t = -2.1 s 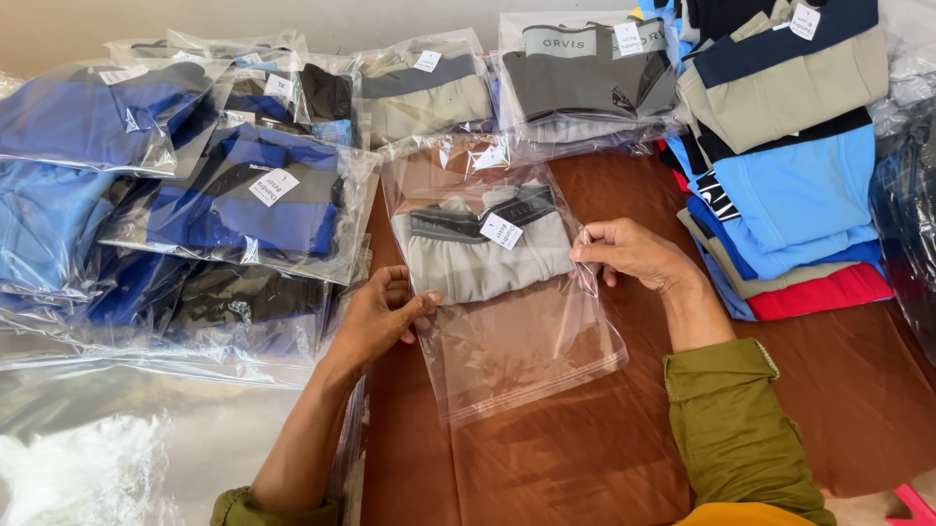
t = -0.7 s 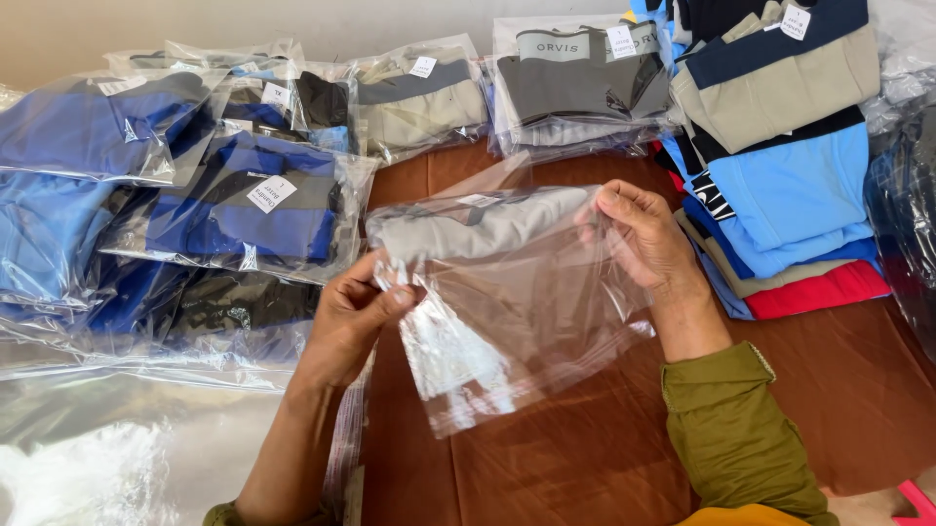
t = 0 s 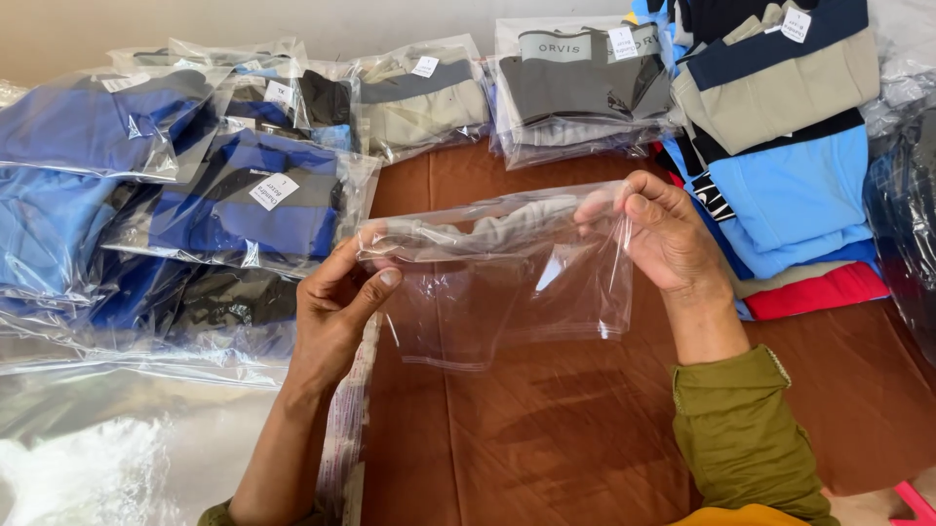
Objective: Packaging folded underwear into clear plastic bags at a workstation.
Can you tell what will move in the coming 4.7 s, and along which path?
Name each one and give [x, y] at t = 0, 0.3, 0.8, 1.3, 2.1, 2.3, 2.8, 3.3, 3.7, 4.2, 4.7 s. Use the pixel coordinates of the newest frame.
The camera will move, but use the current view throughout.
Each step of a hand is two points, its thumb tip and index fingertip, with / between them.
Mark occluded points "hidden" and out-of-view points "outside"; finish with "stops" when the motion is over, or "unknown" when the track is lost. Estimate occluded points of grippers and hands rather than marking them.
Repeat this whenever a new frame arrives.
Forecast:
grey underwear in clear plastic bag: [494, 245] [494, 255] [486, 259] [488, 243] [475, 244] [497, 276] [492, 296] [505, 271] [492, 251] stops
left hand: [395, 278]/[377, 230] [374, 246]/[405, 273] [390, 266]/[394, 278] [390, 249]/[396, 265] [408, 275]/[404, 254] [401, 350]/[410, 356] [410, 279]/[384, 250] [428, 306]/[407, 269] [409, 288]/[384, 256] [409, 301]/[389, 268] [408, 289]/[403, 285]
right hand: [626, 197]/[618, 206] [607, 214]/[604, 219] [591, 218]/[578, 232] [600, 204]/[588, 204] [586, 243]/[578, 249] [617, 251]/[619, 277] [569, 232]/[565, 231] [582, 236]/[583, 251] [589, 238]/[577, 201] [588, 250]/[584, 257] [574, 238]/[569, 245]

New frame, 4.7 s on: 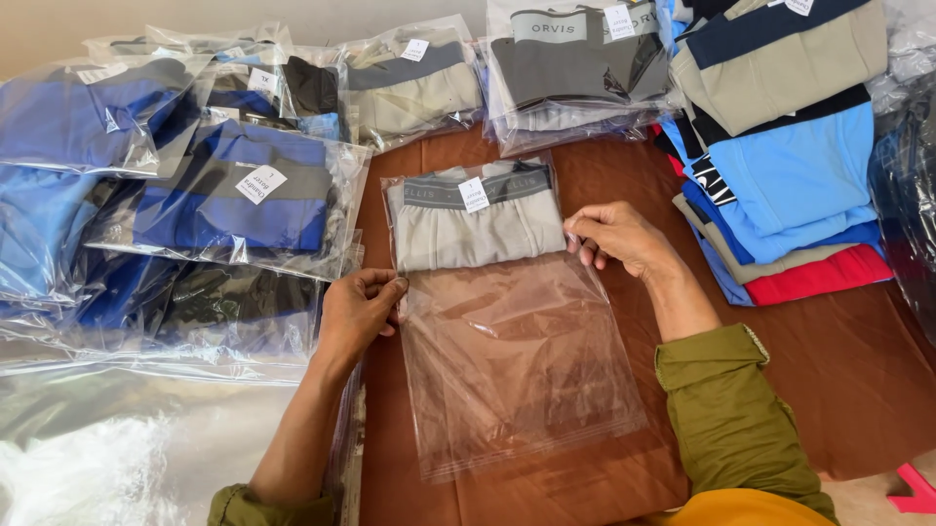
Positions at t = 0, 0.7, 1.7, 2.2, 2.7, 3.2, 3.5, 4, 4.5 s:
grey underwear in clear plastic bag: [486, 245] [482, 251] [485, 251] [481, 227] [477, 164] [489, 245] [487, 242] [483, 234] [482, 232]
left hand: [401, 283]/[396, 278] [393, 281]/[399, 279] [398, 297]/[402, 293] [376, 254]/[386, 247] [379, 253]/[387, 253] [413, 303]/[407, 314] [406, 296]/[402, 304] [404, 280]/[390, 289] [434, 282]/[403, 248]
right hand: [570, 226]/[565, 233] [574, 229]/[572, 242] [582, 260]/[579, 261] [585, 207]/[582, 209] [614, 191]/[617, 188] [594, 239]/[594, 259] [573, 237]/[571, 235] [566, 209]/[574, 221] [562, 221]/[575, 216]

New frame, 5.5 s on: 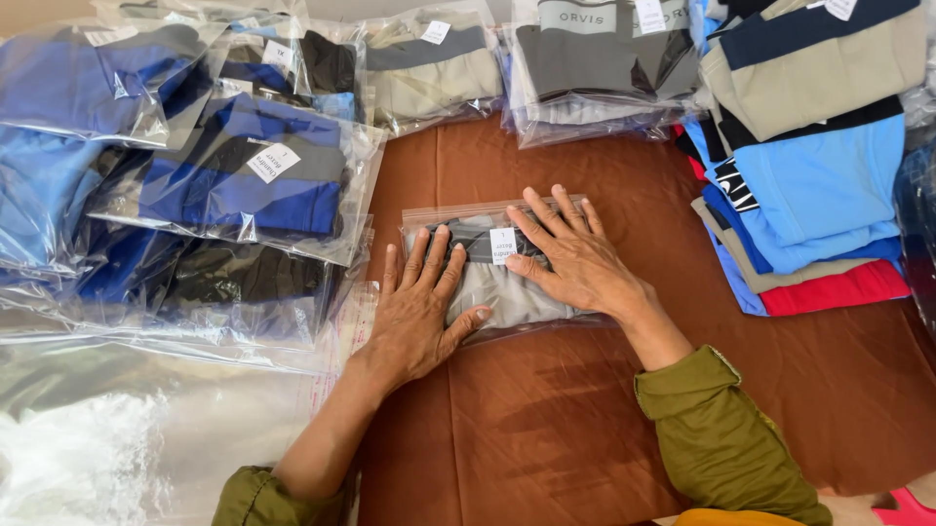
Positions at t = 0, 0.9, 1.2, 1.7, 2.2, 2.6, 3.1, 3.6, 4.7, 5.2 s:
left hand: [491, 311]/[460, 253] [490, 311]/[461, 251] [507, 333]/[474, 260] [506, 330]/[473, 264] [493, 319]/[466, 253] [489, 315]/[465, 253] [479, 308]/[453, 249] [488, 319]/[464, 254] [440, 282]/[426, 244] [428, 280]/[409, 262]
right hand: [509, 264]/[511, 213] [507, 266]/[511, 214] [489, 296]/[485, 240] [486, 299]/[480, 244] [524, 273]/[523, 220] [521, 269]/[522, 217] [542, 265]/[548, 208] [524, 293]/[530, 216] [566, 235]/[573, 210] [574, 225]/[581, 220]

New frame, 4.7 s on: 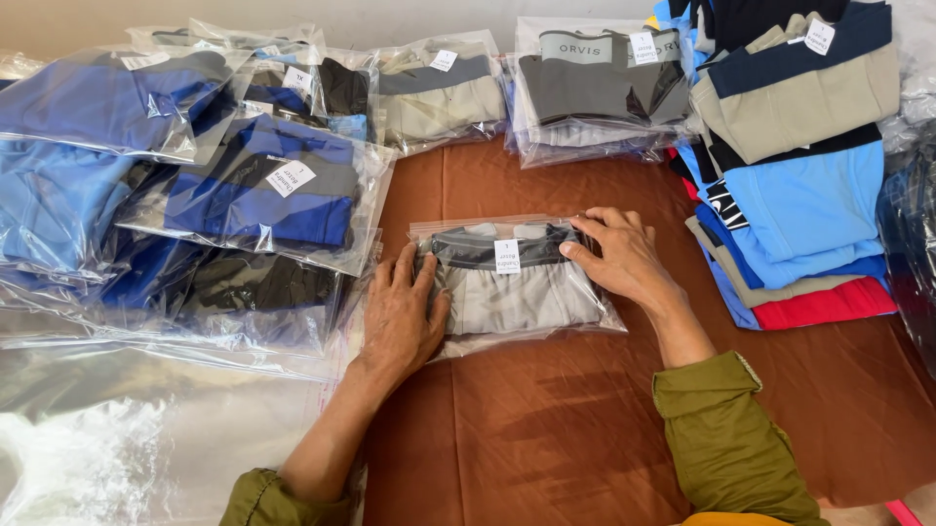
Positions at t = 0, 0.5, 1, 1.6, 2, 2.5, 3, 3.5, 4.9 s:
grey underwear in clear plastic bag: [510, 285] [510, 285] [500, 273] [488, 228] [479, 227] [506, 207] [477, 220] [474, 224] [466, 228]
left hand: [445, 294]/[431, 258] [432, 292]/[414, 275] [419, 275]/[407, 262] [424, 263]/[391, 226] [425, 275]/[377, 234] [434, 267]/[413, 265] [422, 260]/[434, 263] [432, 269]/[435, 279] [451, 274]/[444, 281]
right hand: [565, 250]/[572, 227] [573, 241]/[580, 236] [572, 242]/[582, 206] [565, 253]/[564, 183] [549, 226]/[547, 216] [562, 213]/[567, 166] [543, 243]/[531, 204] [543, 248]/[534, 232] [531, 248]/[518, 212]

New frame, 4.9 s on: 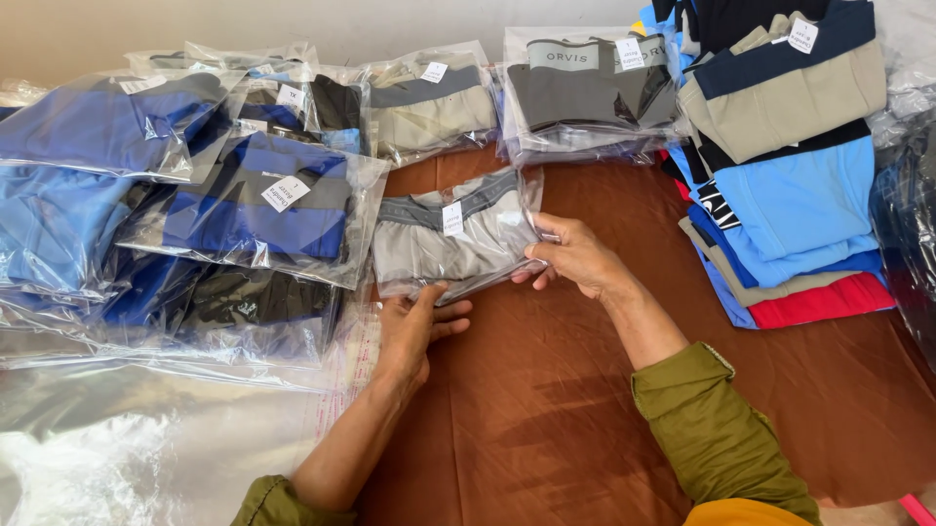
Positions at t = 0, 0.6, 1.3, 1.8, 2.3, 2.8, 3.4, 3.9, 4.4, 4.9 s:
grey underwear in clear plastic bag: [455, 237] [432, 136] [441, 85] stops
empty clear plastic bag: hidden hidden hidden hidden [179, 454] [179, 454] [184, 450] [230, 432] [422, 323] [428, 328]
left hand: [445, 281]/[439, 288] [455, 282]/[408, 247] [455, 289]/[417, 250] [464, 291]/[455, 261] [587, 446]/[580, 435] [587, 445]/[584, 439] [586, 449]/[584, 443] [571, 393]/[560, 334] [539, 371]/[532, 309] [563, 413]/[563, 365]
right hand: [525, 253]/[511, 218] [503, 140]/[505, 108] [512, 95]/[513, 83] [472, 208]/[469, 169] [354, 396]/[328, 388] [354, 392]/[350, 390] [354, 404]/[333, 414] [400, 322]/[410, 329] [593, 220]/[601, 242] [484, 263]/[484, 219]

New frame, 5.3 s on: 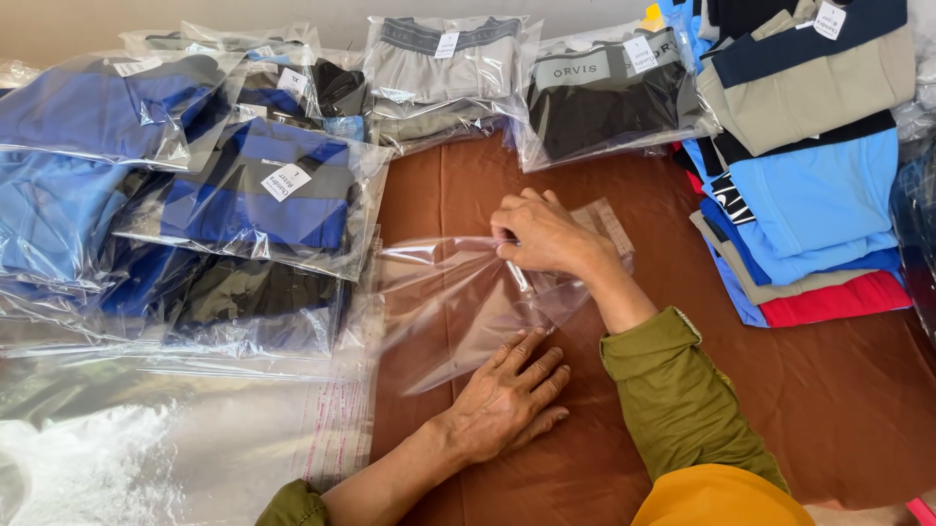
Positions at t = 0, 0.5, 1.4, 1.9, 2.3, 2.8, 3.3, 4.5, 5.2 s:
empty clear plastic bag: [461, 300] [501, 200] [491, 218] [479, 231] [481, 225] [489, 233] [490, 237] [500, 232] [505, 271]
left hand: [567, 409]/[567, 368] [524, 339]/[509, 294] [498, 324]/[479, 297] [501, 327]/[478, 322] [491, 319]/[483, 316] [505, 333]/[488, 327] [497, 323]/[488, 325] [484, 320]/[479, 312] [515, 372]/[501, 363]
right hand: [500, 253]/[507, 255] [563, 173]/[564, 174] [546, 189]/[553, 179] [535, 215]/[543, 210] [539, 198]/[546, 201] [577, 242]/[573, 234] [575, 244]/[569, 226] [550, 295]/[554, 295] [558, 243]/[559, 225]

